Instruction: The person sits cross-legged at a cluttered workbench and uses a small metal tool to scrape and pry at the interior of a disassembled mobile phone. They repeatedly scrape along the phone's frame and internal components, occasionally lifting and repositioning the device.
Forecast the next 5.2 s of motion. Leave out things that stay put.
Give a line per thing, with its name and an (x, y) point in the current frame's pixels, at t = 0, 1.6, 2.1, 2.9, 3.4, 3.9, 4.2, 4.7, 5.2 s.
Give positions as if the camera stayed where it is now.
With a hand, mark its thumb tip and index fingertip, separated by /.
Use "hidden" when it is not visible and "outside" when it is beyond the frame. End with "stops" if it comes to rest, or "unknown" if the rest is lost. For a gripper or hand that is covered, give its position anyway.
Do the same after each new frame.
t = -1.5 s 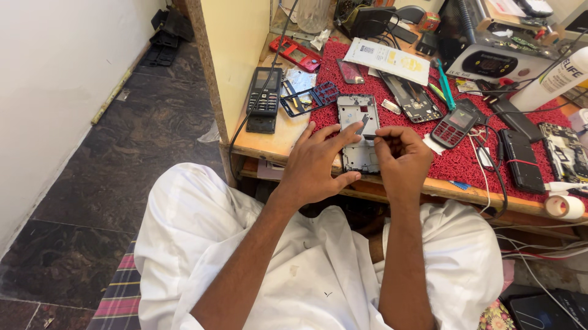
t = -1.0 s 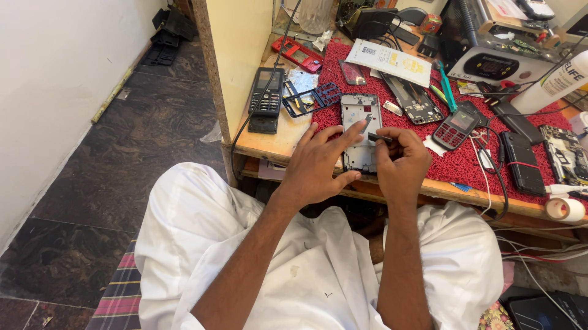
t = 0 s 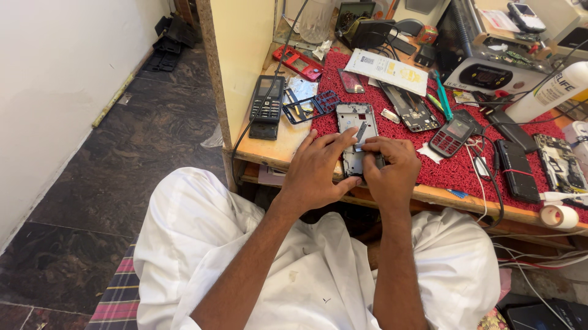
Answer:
small metal scraping blade: (375, 155) (364, 140) (366, 146) (390, 140) (384, 141) (385, 146) (385, 147) (384, 150) (380, 152)
right hand: (369, 153)/(365, 144) (364, 136)/(363, 132) (368, 147)/(369, 142) (395, 143)/(400, 132) (389, 142)/(392, 134) (390, 145)/(390, 137) (387, 143)/(388, 137) (383, 146)/(383, 141) (380, 148)/(379, 144)

